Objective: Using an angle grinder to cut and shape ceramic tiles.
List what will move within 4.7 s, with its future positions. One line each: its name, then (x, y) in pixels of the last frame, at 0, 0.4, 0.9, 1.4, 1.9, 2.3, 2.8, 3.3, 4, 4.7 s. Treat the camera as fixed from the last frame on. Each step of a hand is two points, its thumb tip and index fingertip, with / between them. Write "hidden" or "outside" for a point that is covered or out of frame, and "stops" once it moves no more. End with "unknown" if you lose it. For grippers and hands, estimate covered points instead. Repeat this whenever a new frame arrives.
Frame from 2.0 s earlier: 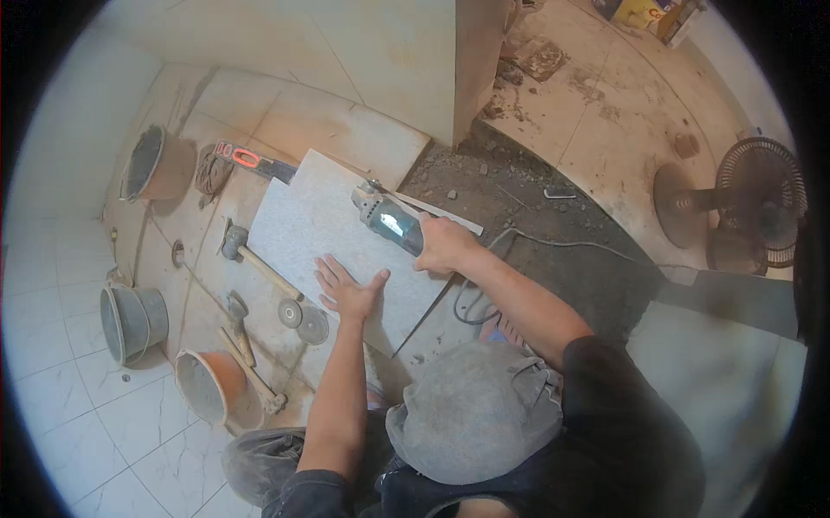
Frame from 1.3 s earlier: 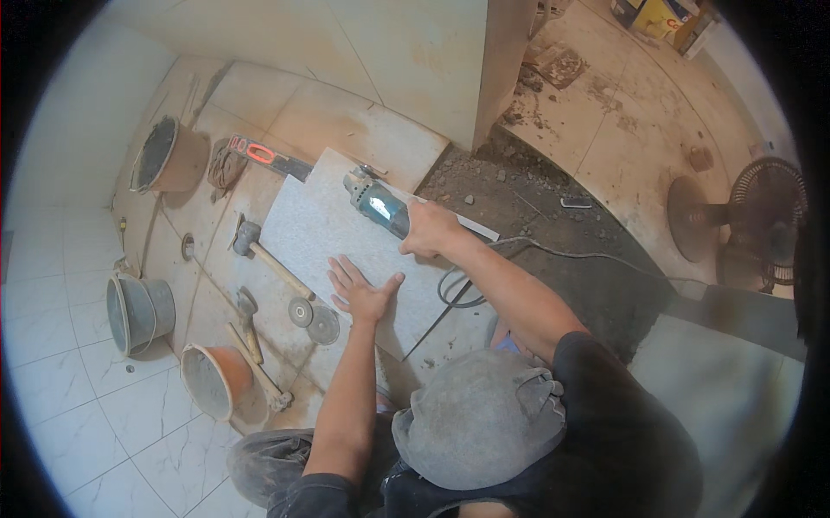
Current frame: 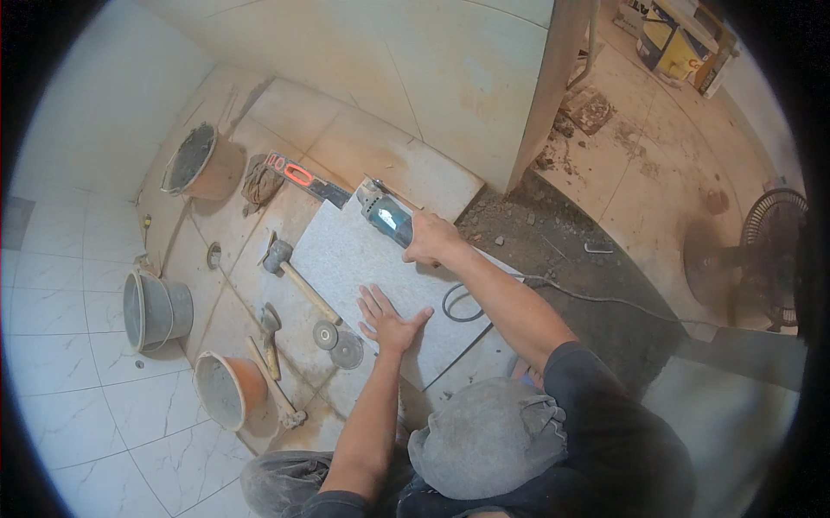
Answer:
teal angle grinder: (388, 216) (381, 213) (353, 195) (360, 198) (360, 198) (362, 200) (370, 205) (384, 217) (360, 198) (374, 208)
right hand: (410, 258)/(420, 231) (405, 255)/(415, 232) (374, 239)/(386, 211) (380, 239)/(392, 211) (379, 238)/(389, 213) (380, 240)/(390, 219) (390, 246)/(398, 225) (405, 260)/(417, 231) (382, 237)/(390, 218) (395, 251)/(405, 228)

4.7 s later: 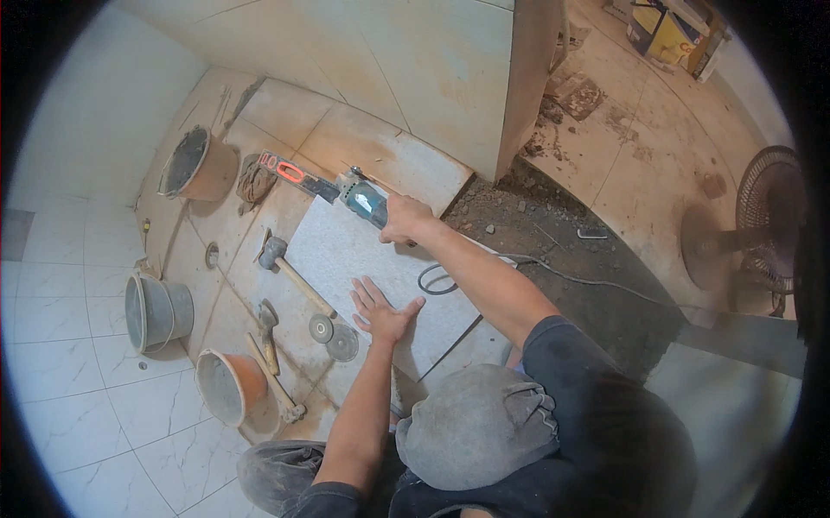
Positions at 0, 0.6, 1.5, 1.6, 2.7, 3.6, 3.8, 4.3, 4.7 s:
teal angle grinder: (364, 201) (380, 213) (434, 252) (435, 253) (482, 293) (500, 308) (504, 310) (505, 284) (426, 232)
right hand: (386, 242)/(396, 219) (403, 255)/(414, 225) (456, 299)/(469, 265) (458, 300)/(471, 266) (504, 341)/(516, 308) (520, 356)/(532, 324) (524, 359)/(532, 320) (525, 334)/(532, 296) (449, 275)/(452, 240)

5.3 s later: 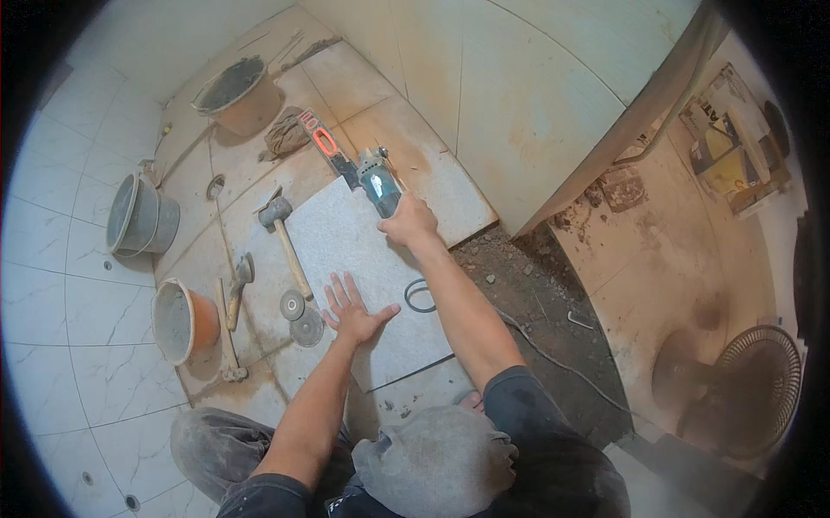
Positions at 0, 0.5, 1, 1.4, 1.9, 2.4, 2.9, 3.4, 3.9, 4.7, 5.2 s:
teal angle grinder: (380, 184) (373, 185) (374, 187) (375, 188) (381, 192) (384, 198) (386, 206) (392, 212) (462, 267) (525, 330) (511, 337)
large notched white ceramic tile: (370, 276) (370, 276) (370, 276) (370, 276) (370, 276) (370, 276) (370, 276) (370, 276) (370, 276) (376, 273) (353, 258)
right hand: (382, 227)/(402, 210) (375, 226)/(396, 208) (376, 228)/(397, 209) (378, 231)/(399, 212) (384, 237)/(404, 216) (388, 242)/(408, 221) (391, 250)/(412, 227) (397, 258)/(418, 234) (460, 314)/(477, 282) (512, 378)/(526, 354) (498, 386)/(507, 366)

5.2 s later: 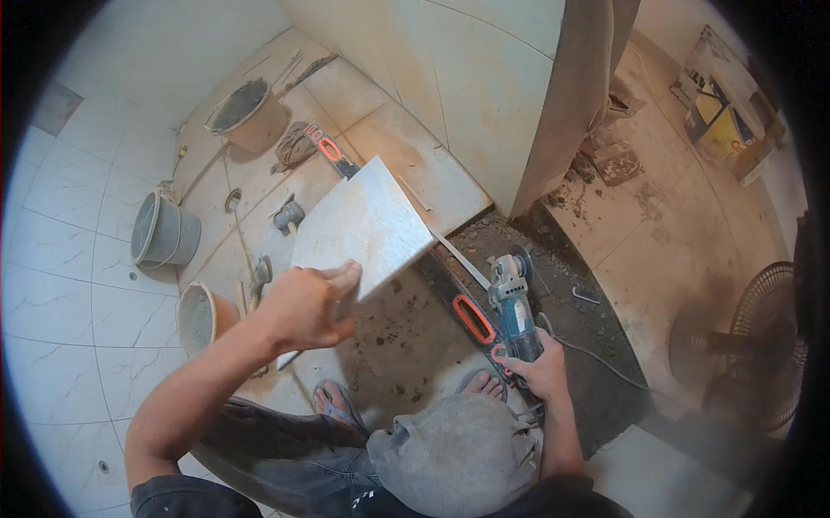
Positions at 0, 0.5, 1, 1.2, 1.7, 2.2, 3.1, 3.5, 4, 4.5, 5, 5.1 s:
teal angle grinder: (515, 312) (510, 319) (512, 319) (511, 319) (521, 281) (404, 204) (382, 187) (381, 188) (385, 192) (387, 196) stops
large notched white ceramic tile: (355, 242) (340, 232) (346, 231) (368, 242) (396, 260) (383, 258) stops
left hand: (342, 324)/(353, 268) (313, 300)/(327, 257) (321, 307)/(339, 264) (362, 322)/(387, 270) (445, 333)/(454, 299) (440, 340)/(434, 299) (439, 352)/(428, 301) unknown
right hand: (505, 361)/(514, 342) (503, 370)/(514, 343) (504, 372)/(516, 344) (506, 370)/(517, 344) (518, 330)/(536, 298) (413, 245)/(429, 224) (387, 224)/(400, 209) (385, 225)/(400, 210) (388, 231)/(405, 216) (391, 235)/(408, 218) (394, 239)/(413, 222) (395, 241)/(413, 223)

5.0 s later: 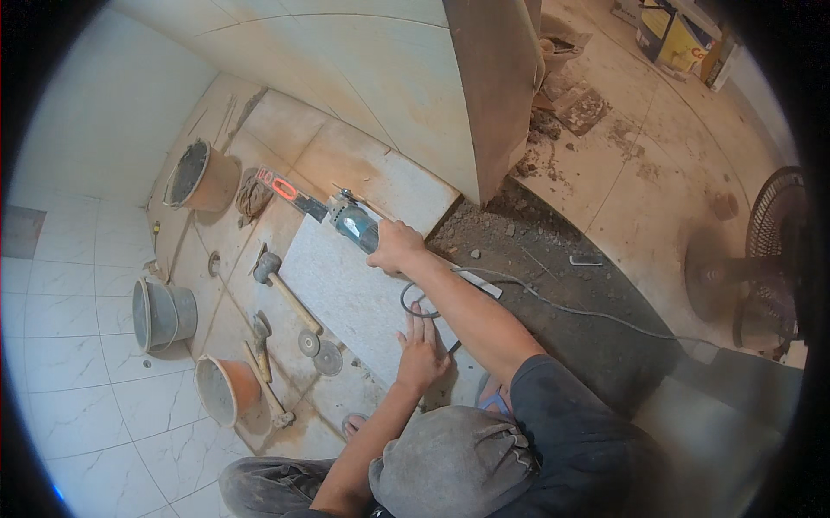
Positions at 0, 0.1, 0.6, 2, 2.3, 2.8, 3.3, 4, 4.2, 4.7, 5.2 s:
teal angle grinder: (355, 224) (355, 225) (360, 227) (377, 243) (381, 245) (390, 252) (399, 260) (414, 270) (417, 273) (427, 281) (436, 291)
right hand: (370, 262)/(384, 238) (371, 263)/(384, 239) (376, 267)/(389, 243) (397, 281)/(409, 257) (401, 285)/(413, 261) (411, 294)/(423, 269) (420, 303)/(434, 278) (434, 313)/(448, 287) (441, 317)/(453, 289) (453, 326)/(463, 299) (461, 334)/(474, 306)

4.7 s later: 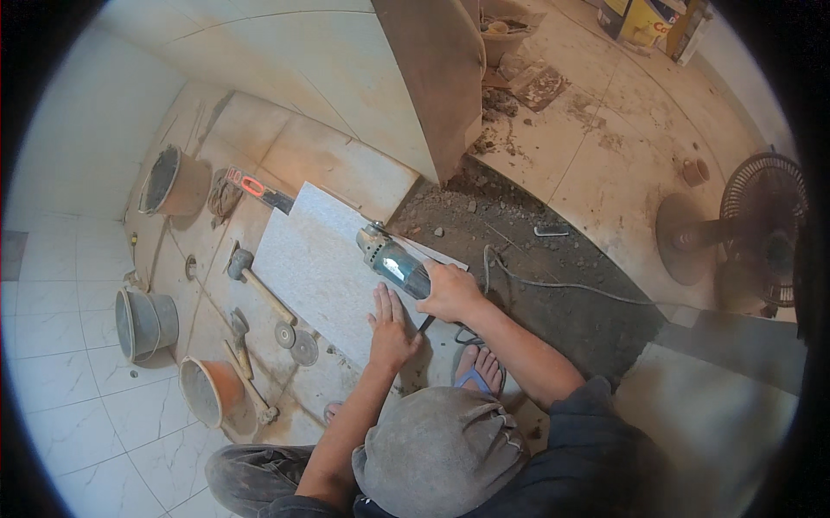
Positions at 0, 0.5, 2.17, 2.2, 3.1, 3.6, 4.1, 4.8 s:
teal angle grinder: (394, 262) (404, 270) (454, 301) (456, 300) (403, 263) (410, 249) (414, 240) (415, 249)
right hand: (423, 304)/(432, 277) (431, 311)/(443, 283) (480, 345)/(487, 310) (483, 346)/(490, 311) (421, 319)/(423, 286) (427, 301)/(431, 278) (441, 284)/(446, 257) (441, 294)/(446, 260)

